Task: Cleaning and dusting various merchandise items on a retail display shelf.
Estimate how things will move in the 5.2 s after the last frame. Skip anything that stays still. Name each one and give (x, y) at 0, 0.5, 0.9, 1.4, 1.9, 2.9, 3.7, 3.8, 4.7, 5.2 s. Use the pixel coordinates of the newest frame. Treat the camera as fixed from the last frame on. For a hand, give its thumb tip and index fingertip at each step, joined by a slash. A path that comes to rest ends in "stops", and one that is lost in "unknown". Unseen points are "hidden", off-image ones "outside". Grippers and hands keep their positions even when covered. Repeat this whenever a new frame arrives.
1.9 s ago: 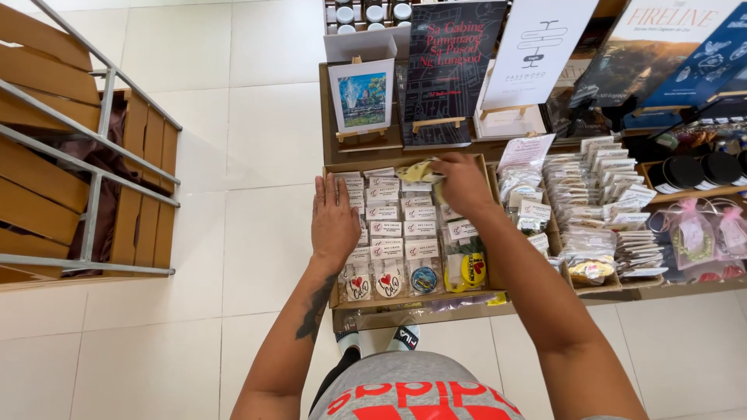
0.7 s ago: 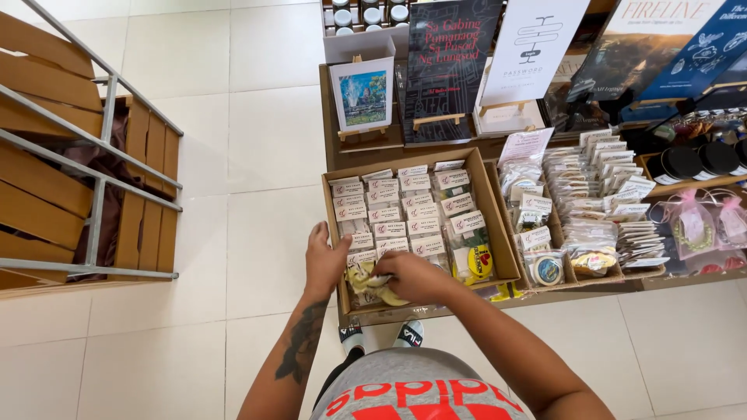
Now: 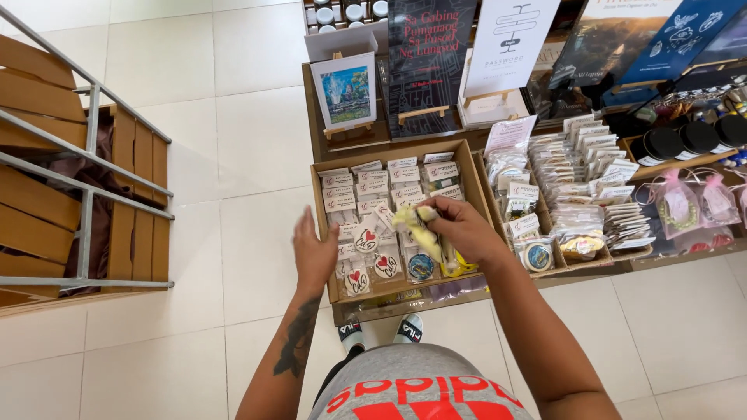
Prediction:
yellow cleaning cloth: (420, 231) (429, 244) (433, 264) (437, 261) (434, 249) (498, 227) (432, 216) (422, 208) (442, 193) (472, 233)
cardboard box of packaged souvenirs: (399, 224) (399, 224) (399, 224) (399, 224) (399, 224) (399, 224) (398, 224) (397, 222) (389, 220) (381, 226)
packaged white souvenir with red heart: (371, 232) (386, 227) (385, 230) (390, 258) (383, 259) stops
left hand: (334, 224)/(307, 208) (378, 236)/(370, 209) (376, 227)/(373, 219) (379, 255)/(370, 248) (413, 247)/(412, 233) (341, 221)/(316, 189) (326, 229)/(308, 202) (326, 231)/(306, 201) (326, 229)/(323, 213) (310, 231)/(312, 219)
right hand: (426, 219)/(415, 212) (432, 221)/(425, 220) (426, 238)/(422, 241) (432, 231)/(423, 237) (430, 225)/(423, 228) (495, 229)/(505, 205) (436, 235)/(437, 206) (423, 226)/(424, 194) (457, 185)/(450, 176) (453, 222)/(476, 200)

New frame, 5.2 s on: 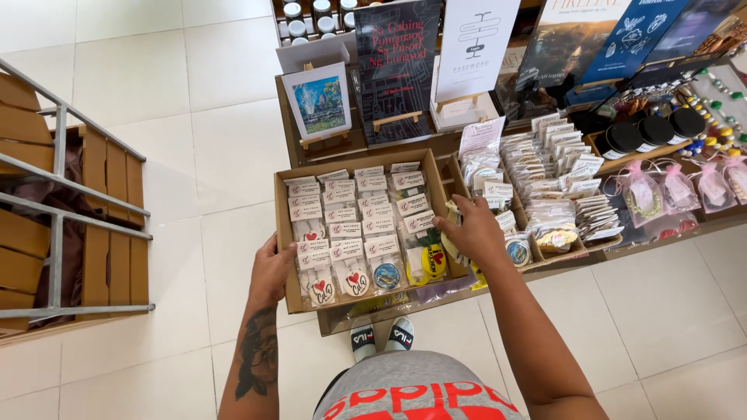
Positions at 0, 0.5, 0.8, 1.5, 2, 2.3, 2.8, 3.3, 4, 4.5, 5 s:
yellow cleaning cloth: (454, 230) (460, 236) (520, 218) (641, 191) (638, 185) (655, 161) (463, 213) (385, 238) (377, 242) (380, 219) (364, 240)
cardboard box of packaged souvenirs: (364, 231) (366, 231) (412, 212) (525, 186) (522, 185) (530, 185) (553, 181) stops
left hand: (294, 242)/(294, 230) (292, 243)/(291, 227) (336, 228)/(324, 204) (480, 210)/(460, 183) (483, 210)/(461, 189) (484, 204)/(455, 188) (450, 218)/(450, 196) (381, 227)/(382, 216) (375, 282)/(370, 254) (378, 251)/(372, 225) (360, 279)/(356, 252)
right hand: (435, 221)/(456, 197) (448, 222)/(459, 206) (512, 206)/(524, 180) (637, 174)/(635, 157) (632, 173)/(631, 154) (652, 137)/(655, 120) (476, 200)/(465, 179) (409, 200)/(402, 190) (384, 280)/(381, 253) (384, 252)/(380, 228) (368, 281)/(367, 254)

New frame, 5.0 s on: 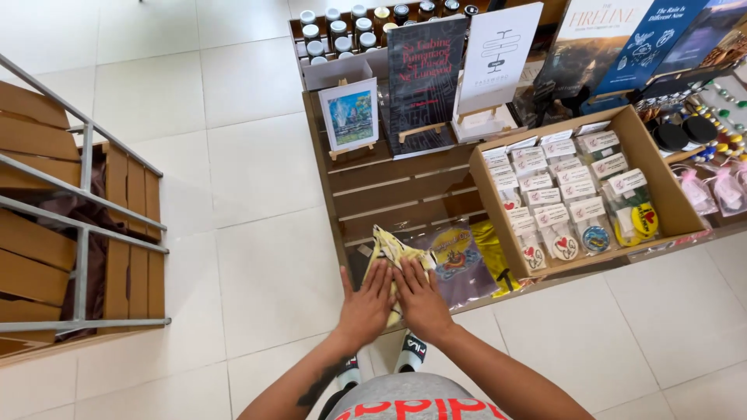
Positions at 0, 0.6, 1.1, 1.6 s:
yellow cleaning cloth: (394, 257) (418, 265) (412, 243) (442, 250)
left hand: (393, 296)/(387, 268) (417, 307)/(413, 276) (409, 283)/(403, 255) (438, 292)/(437, 262)
right hand: (399, 297)/(397, 270) (420, 309)/(418, 280) (415, 280)/(415, 252) (441, 293)/(445, 265)

